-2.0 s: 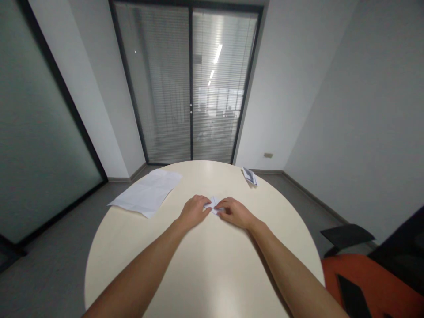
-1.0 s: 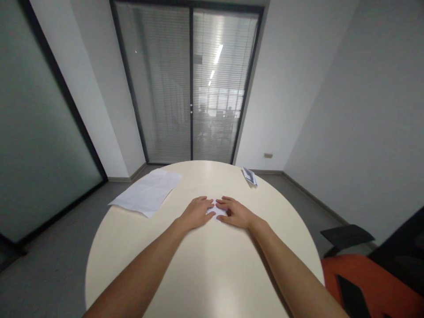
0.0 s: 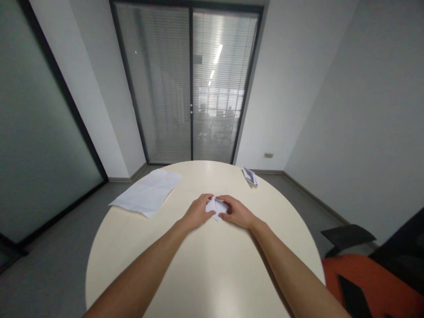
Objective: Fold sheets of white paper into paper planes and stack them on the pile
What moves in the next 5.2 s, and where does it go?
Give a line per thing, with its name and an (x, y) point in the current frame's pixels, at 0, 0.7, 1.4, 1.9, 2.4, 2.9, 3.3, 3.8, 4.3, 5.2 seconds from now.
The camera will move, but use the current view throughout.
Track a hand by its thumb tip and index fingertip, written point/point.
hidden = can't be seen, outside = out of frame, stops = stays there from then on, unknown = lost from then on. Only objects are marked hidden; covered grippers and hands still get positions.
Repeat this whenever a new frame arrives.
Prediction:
folded white paper boat: (215, 208) (218, 203) (218, 202) (218, 201) (217, 198) (216, 200) (215, 198) (215, 197) (216, 201) (216, 205)
left hand: (212, 212)/(214, 197) (214, 205)/(214, 204) (215, 203)/(217, 202) (215, 202)/(216, 201) (212, 199)/(215, 199) (207, 196)/(210, 196) (202, 194)/(203, 192) (197, 195)/(199, 193) (208, 204)/(210, 193) (211, 206)/(213, 205)
right hand: (221, 215)/(216, 198) (221, 205)/(220, 206) (221, 203)/(218, 201) (221, 202)/(218, 201) (222, 200)/(219, 198) (226, 196)/(224, 195) (233, 195)/(229, 193) (235, 197)/(228, 194) (233, 200)/(227, 198) (219, 206)/(216, 205)

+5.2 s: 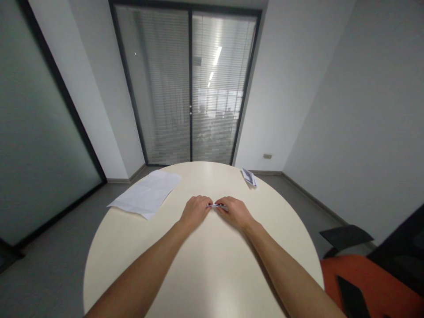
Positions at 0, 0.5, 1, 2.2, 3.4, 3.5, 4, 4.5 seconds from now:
folded white paper boat: (215, 206) (215, 208) (214, 207) (216, 207) (214, 205) (214, 204) (215, 202) (232, 177)
left hand: (210, 207)/(212, 206) (209, 208)/(212, 209) (209, 209)/(216, 206) (214, 214)/(216, 203) (210, 208)/(214, 201) (209, 205)/(214, 202) (206, 201)/(210, 197) (202, 201)/(198, 190)
right hand: (218, 207)/(215, 206) (222, 210)/(215, 207) (224, 209)/(212, 204) (220, 211)/(216, 200) (221, 204)/(218, 204) (221, 203)/(219, 205) (228, 205)/(221, 203) (242, 187)/(236, 182)

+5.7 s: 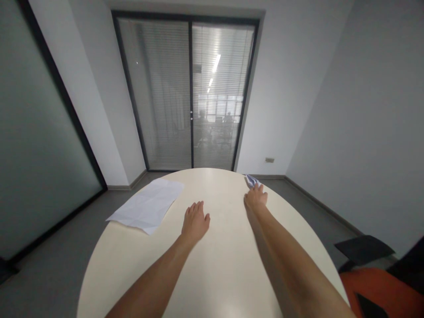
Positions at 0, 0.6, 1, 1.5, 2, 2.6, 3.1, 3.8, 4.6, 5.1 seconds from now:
white paper sheet: (148, 205) (148, 205) (151, 206) (201, 211) (214, 220) (219, 224) (226, 234) (223, 234) (217, 226) (224, 234)
left hand: (207, 214)/(202, 202) (204, 213)/(199, 201) (191, 210)/(180, 202) (219, 223)/(217, 222) (212, 224)/(206, 210) (213, 222)/(208, 210) (216, 226)/(212, 216) (216, 223)/(209, 210) (206, 217)/(198, 206) (216, 225)/(213, 213)

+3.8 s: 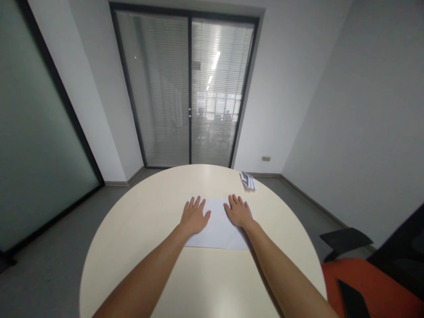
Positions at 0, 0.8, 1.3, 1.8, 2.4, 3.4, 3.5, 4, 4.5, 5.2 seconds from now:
white paper sheet: (217, 223) (212, 216) (218, 223) (211, 217) (210, 211) (211, 216) stops
left hand: (209, 211)/(204, 201) (201, 206)/(194, 197) (209, 213)/(208, 203) (201, 207)/(198, 199) (213, 216)/(208, 203) (206, 212)/(206, 201) stops
right hand: (225, 204)/(230, 196) (223, 205)/(229, 197) (212, 209)/(213, 200) (208, 210)/(210, 199) (221, 205)/(225, 196) (220, 211)/(221, 200) (220, 210)/(219, 201) (215, 215)/(217, 201) (215, 216)/(217, 201) (216, 214)/(216, 204)

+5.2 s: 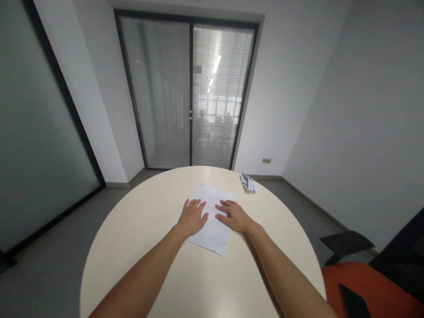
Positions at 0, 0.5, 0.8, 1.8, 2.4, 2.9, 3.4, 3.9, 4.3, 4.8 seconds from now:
white paper sheet: (211, 216) (210, 216) (212, 215) (214, 214) (216, 210) (216, 204) (216, 191) (215, 197) (214, 208) (216, 218)
left hand: (207, 213)/(206, 203) (205, 211)/(205, 204) (204, 210)/(205, 205) (202, 205)/(203, 206) (200, 200)/(203, 200) (198, 197)/(201, 188) (193, 197)/(199, 195) (192, 199)/(199, 197) (198, 198)/(202, 197) (210, 219)/(208, 207)
right hand: (217, 216)/(216, 206) (217, 214)/(215, 208) (218, 212)/(216, 208) (225, 210)/(225, 197) (232, 207)/(230, 207) (235, 200)/(235, 203) (240, 198)/(233, 194) (236, 202)/(230, 200) (233, 211)/(225, 210) (236, 210)/(225, 208)

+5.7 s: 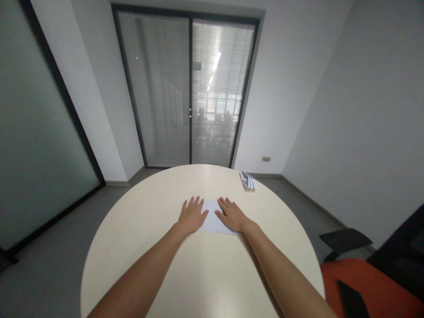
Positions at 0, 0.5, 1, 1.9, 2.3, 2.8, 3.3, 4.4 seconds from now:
white paper sheet: (211, 216) (211, 211) (208, 207) (207, 204) (217, 221) (220, 220) (212, 210) (208, 204)
left hand: (206, 211)/(204, 201) (211, 213)/(208, 203) (202, 208)/(204, 200) (206, 213)/(204, 201) (212, 223)/(216, 212) (216, 225)/(219, 213) (205, 210)/(204, 202) (208, 216)/(210, 211)
right hand: (215, 212)/(218, 200) (214, 211)/(217, 200) (214, 214)/(215, 201) (210, 225)/(208, 208) (215, 209)/(211, 202) (218, 206)/(217, 201) (221, 207)/(219, 203) (217, 226)/(217, 204)

